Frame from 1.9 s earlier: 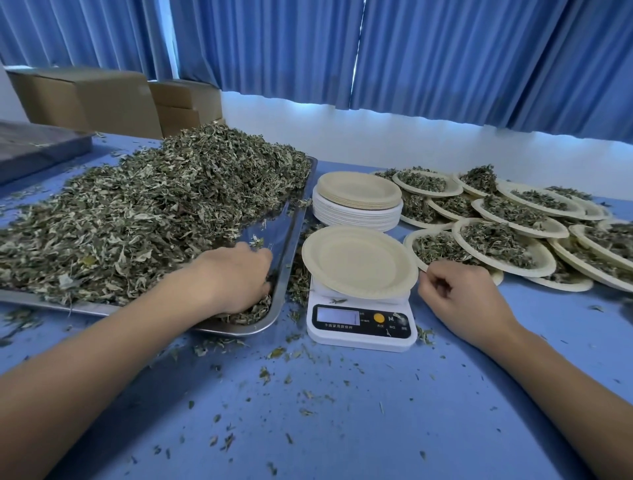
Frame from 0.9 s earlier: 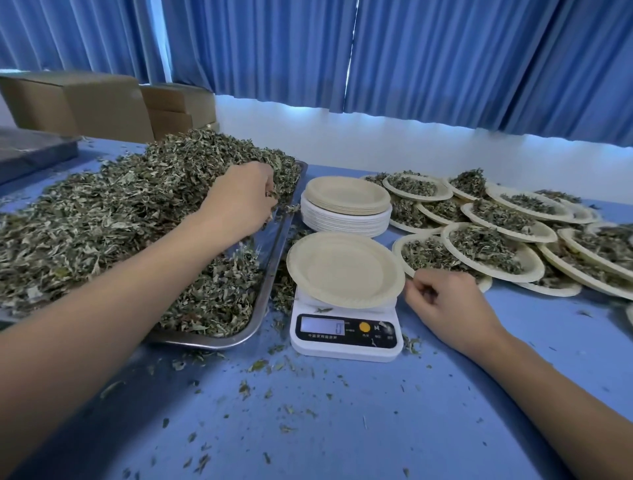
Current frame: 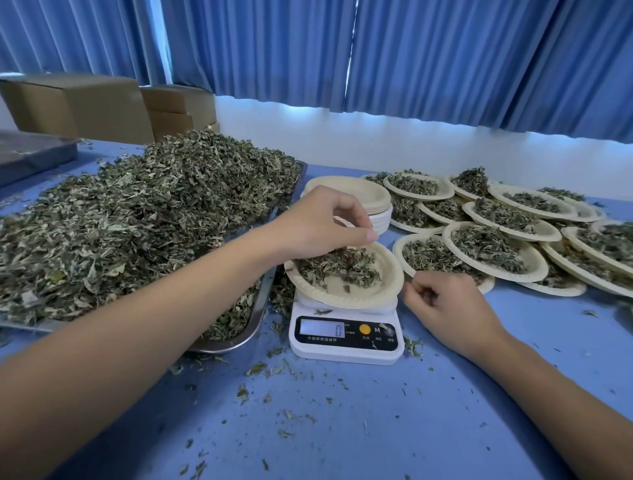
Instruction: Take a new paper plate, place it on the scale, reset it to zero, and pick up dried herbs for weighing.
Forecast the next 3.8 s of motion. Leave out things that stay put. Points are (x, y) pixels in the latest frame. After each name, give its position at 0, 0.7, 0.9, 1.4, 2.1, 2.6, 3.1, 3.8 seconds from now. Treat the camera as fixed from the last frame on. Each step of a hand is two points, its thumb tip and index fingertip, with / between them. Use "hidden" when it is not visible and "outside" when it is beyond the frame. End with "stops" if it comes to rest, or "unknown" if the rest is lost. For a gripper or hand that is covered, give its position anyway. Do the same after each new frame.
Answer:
left hand: (374, 237)/(367, 234) (256, 269)/(252, 272) (245, 298)/(248, 280) (241, 299)/(244, 289) (357, 261)/(359, 245) (279, 237)/(265, 254) (236, 281)/(245, 264) (258, 254)/(251, 255)

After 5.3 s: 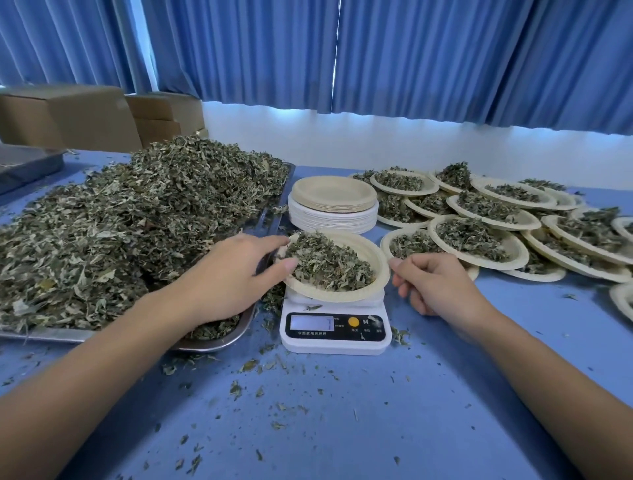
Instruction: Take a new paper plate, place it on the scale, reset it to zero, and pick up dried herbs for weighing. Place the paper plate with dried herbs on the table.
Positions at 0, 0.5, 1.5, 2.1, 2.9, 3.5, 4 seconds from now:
beige paper plate: (332, 266) (365, 246) (459, 170) (445, 174) stops
left hand: (296, 262)/(293, 239) (353, 283)/(332, 185) (463, 181)/(431, 134) (430, 188)/(413, 144) (335, 203)/(333, 204) (326, 203)/(331, 205) (326, 200)/(330, 203)
right hand: (393, 257)/(399, 287) (413, 248)/(420, 261) (492, 175)/(492, 181) (495, 166)/(499, 165) (339, 198)/(337, 203) (337, 198)/(344, 208) (338, 194)/(347, 201)

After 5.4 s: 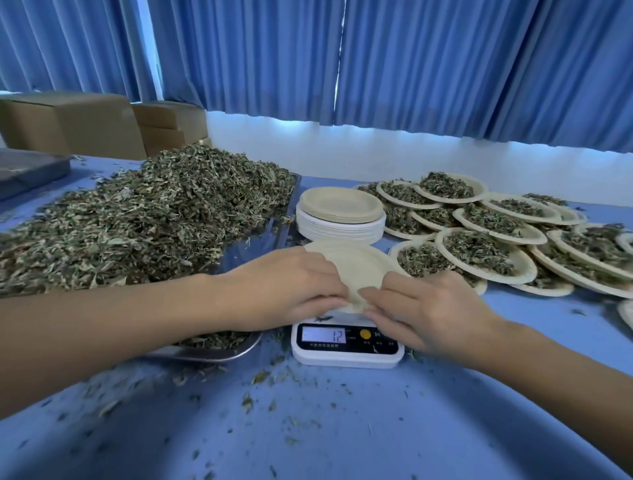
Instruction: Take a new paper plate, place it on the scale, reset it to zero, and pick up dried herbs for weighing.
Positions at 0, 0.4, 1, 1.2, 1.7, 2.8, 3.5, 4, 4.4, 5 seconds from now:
handful of dried herbs: hidden hidden (250, 294) (245, 272) (255, 224) (355, 273) (342, 273) stops
left hand: (346, 300)/(347, 295) (246, 294)/(229, 296) (255, 292)/(223, 305) (254, 268)/(229, 288) (264, 210)/(247, 230) (365, 252)/(346, 261) (252, 224)/(254, 201) (243, 224)/(226, 202) (253, 236)/(249, 227) (250, 234)/(262, 232)
right hand: (372, 301)/(369, 293) (435, 291)/(455, 320) (427, 298)/(450, 322) (427, 299)/(451, 322) (425, 300)/(453, 324) (423, 305)/(451, 327) (424, 307)/(452, 328) (425, 307)/(446, 326) (426, 290)/(441, 323) (421, 298)/(437, 328)

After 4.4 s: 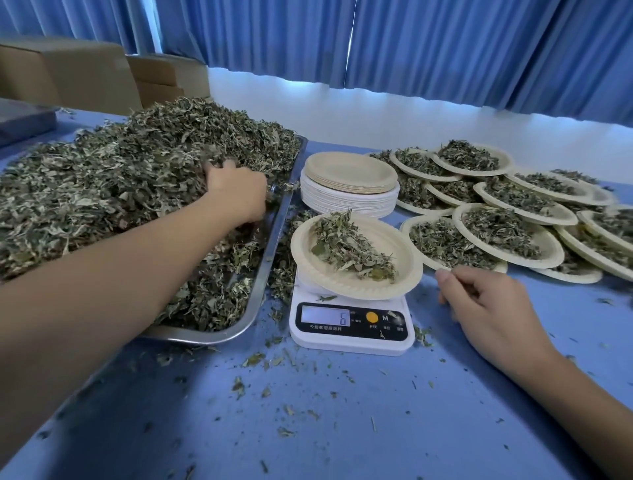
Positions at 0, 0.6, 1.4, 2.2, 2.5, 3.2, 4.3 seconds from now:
pinch of dried herbs: hidden hidden (362, 185) (356, 180) (328, 175) (326, 157) (360, 165)
left hand: (252, 204)/(248, 194) (248, 201)/(262, 199) (350, 186)/(353, 174) (357, 177)/(356, 172) (327, 172)/(324, 166) (324, 156)/(320, 149) (356, 161)/(355, 154)
right hand: (442, 272)/(456, 308) (435, 280)/(451, 313) (436, 283)/(458, 314) (439, 284)/(461, 316) stops

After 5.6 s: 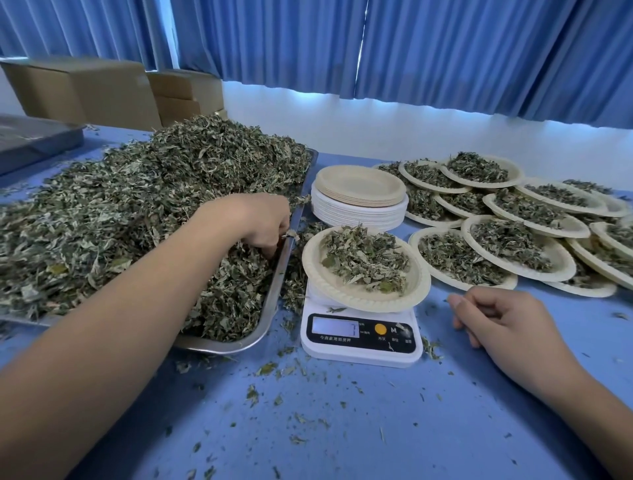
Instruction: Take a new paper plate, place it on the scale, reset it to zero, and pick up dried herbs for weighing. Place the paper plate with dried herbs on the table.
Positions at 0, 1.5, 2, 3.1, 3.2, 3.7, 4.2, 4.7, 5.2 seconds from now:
beige paper plate: (366, 268) (541, 214) (545, 183) outside outside outside stops
left hand: (264, 249)/(267, 244) (502, 203)/(495, 204) (519, 181)/(515, 182) outside/(609, 205) (627, 210)/(608, 209) (510, 182)/(514, 193) (369, 180)/(360, 192) (358, 194)/(360, 198) (357, 186)/(351, 196)
right hand: (452, 297)/(460, 328) (604, 231)/(610, 237) (604, 194)/(606, 199) outside outside (532, 187)/(529, 189) (378, 188)/(373, 191) (371, 196)/(366, 202) (369, 189)/(365, 197)

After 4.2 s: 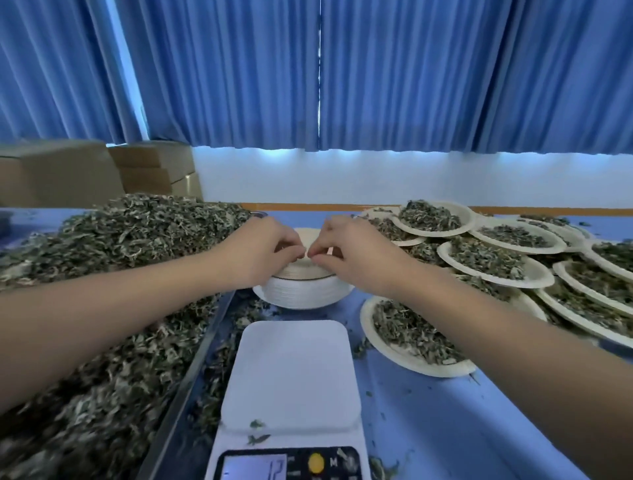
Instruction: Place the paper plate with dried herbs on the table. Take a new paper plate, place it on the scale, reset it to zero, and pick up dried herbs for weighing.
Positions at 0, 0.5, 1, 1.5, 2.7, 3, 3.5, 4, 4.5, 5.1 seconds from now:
beige paper plate: (305, 247) (300, 251) (301, 251) (296, 235) (294, 362) stops
handful of dried herbs: hidden hidden hidden hidden hidden (206, 303) (193, 269) (165, 233) (316, 325) (300, 349)
left hand: (303, 250)/(296, 264) (292, 268)/(297, 270) (288, 260)/(289, 267) (276, 232)/(281, 234) (194, 301)/(187, 270) (202, 319)/(195, 300) (182, 276)/(186, 261) (173, 231)/(173, 229) (330, 332)/(329, 319) (201, 325)/(196, 305)
right hand: (313, 258)/(309, 260) (306, 268)/(304, 273) (300, 262)/(302, 269) (298, 232)/(299, 236) (384, 370)/(414, 403) (383, 371)/(414, 404) (381, 370)/(415, 403) (383, 370)/(414, 405) (379, 368)/(414, 406) (377, 372)/(413, 406)

